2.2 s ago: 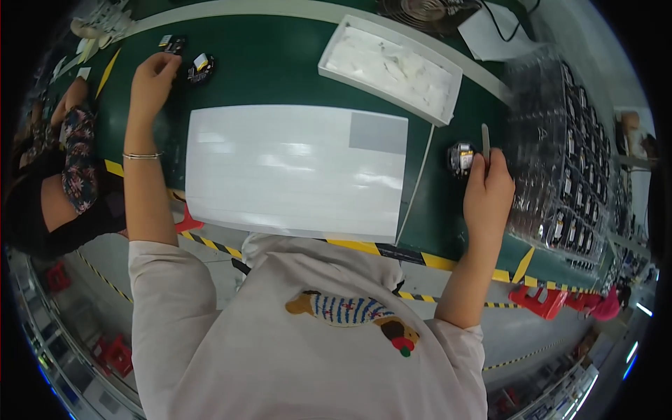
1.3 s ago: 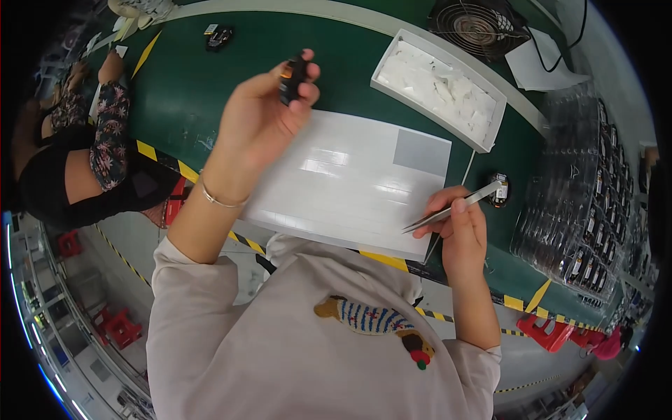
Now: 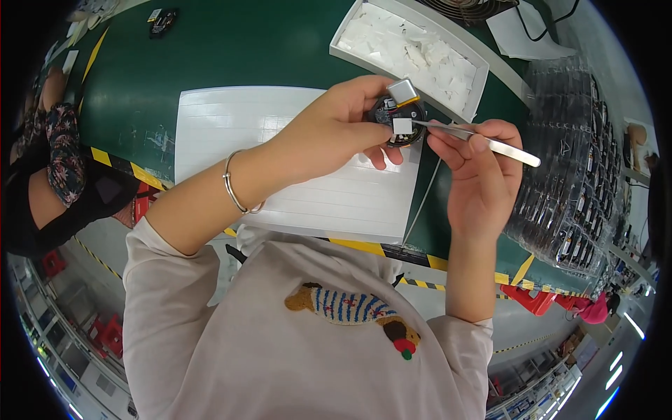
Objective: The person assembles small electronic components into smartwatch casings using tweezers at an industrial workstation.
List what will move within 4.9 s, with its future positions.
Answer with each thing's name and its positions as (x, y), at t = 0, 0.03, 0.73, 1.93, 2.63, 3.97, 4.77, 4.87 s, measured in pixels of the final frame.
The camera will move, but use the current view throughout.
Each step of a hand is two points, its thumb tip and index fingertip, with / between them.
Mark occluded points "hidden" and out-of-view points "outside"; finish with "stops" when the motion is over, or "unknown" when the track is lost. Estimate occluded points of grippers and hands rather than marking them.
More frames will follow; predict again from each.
round black smartwatch casing with battery: (399, 119) (399, 118) (389, 123) (389, 118) (391, 119) (389, 112) (344, 136) (345, 126)
metal tweezers: (478, 140) (477, 139) (454, 176) (469, 144) (509, 82) (443, 116) (370, 101) (380, 101)
left hand: (388, 127)/(410, 103) (388, 128)/(409, 107) (393, 130)/(396, 126) (379, 108)/(401, 115) (382, 106)/(400, 117) (378, 118)/(398, 100) (368, 143)/(367, 128) (367, 138)/(362, 125)
right hand: (481, 135)/(479, 124) (481, 135)/(479, 124) (438, 166)/(446, 156) (453, 137)/(458, 125) (476, 76)/(466, 62) (399, 116)/(410, 114) (361, 139)/(372, 129) (363, 135)/(385, 134)

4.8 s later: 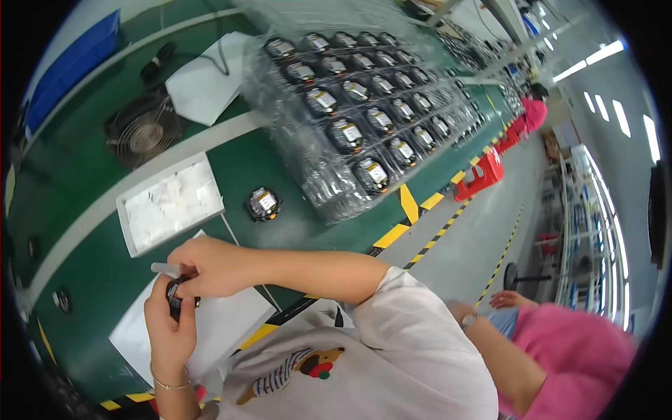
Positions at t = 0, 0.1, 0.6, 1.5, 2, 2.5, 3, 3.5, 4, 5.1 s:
round black smartwatch casing with battery: (180, 297) (174, 293) (179, 302) (174, 265) (255, 191) (259, 191) (259, 191) hidden hidden hidden
metal tweezers: (168, 270) (169, 267) (181, 293) (172, 242) (260, 171) hidden hidden hidden hidden hidden
left hand: (189, 290)/(182, 283) (185, 289)/(178, 285) (187, 305)/(181, 292) (186, 271)/(182, 259) (230, 327)/(226, 288) (233, 323)/(228, 280) (269, 235)/(278, 186) (263, 225)/(266, 191) (275, 213)/(278, 186) (137, 276)/(133, 260)
right hand: (183, 293)/(185, 280) (181, 291)/(190, 277) (192, 304)/(202, 293) (180, 268)/(194, 256) (262, 188)/(272, 187) (266, 203)/(277, 188) (494, 109)/(488, 109) (436, 111)/(436, 113) (463, 96)/(466, 94) unknown

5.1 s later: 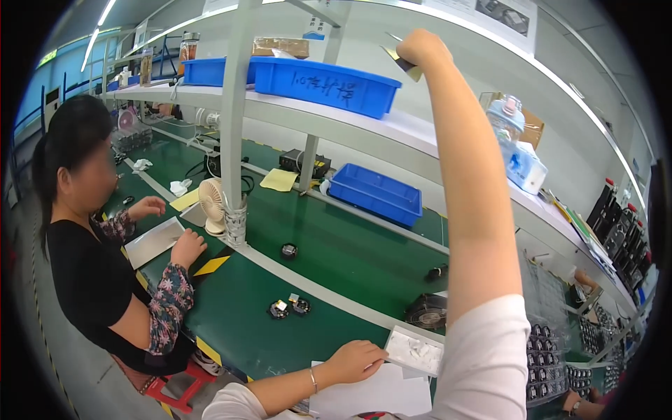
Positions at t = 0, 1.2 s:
metal tweezers: (396, 38) (375, 63)
right hand: (404, 53)/(408, 57) (378, 67)/(390, 73)

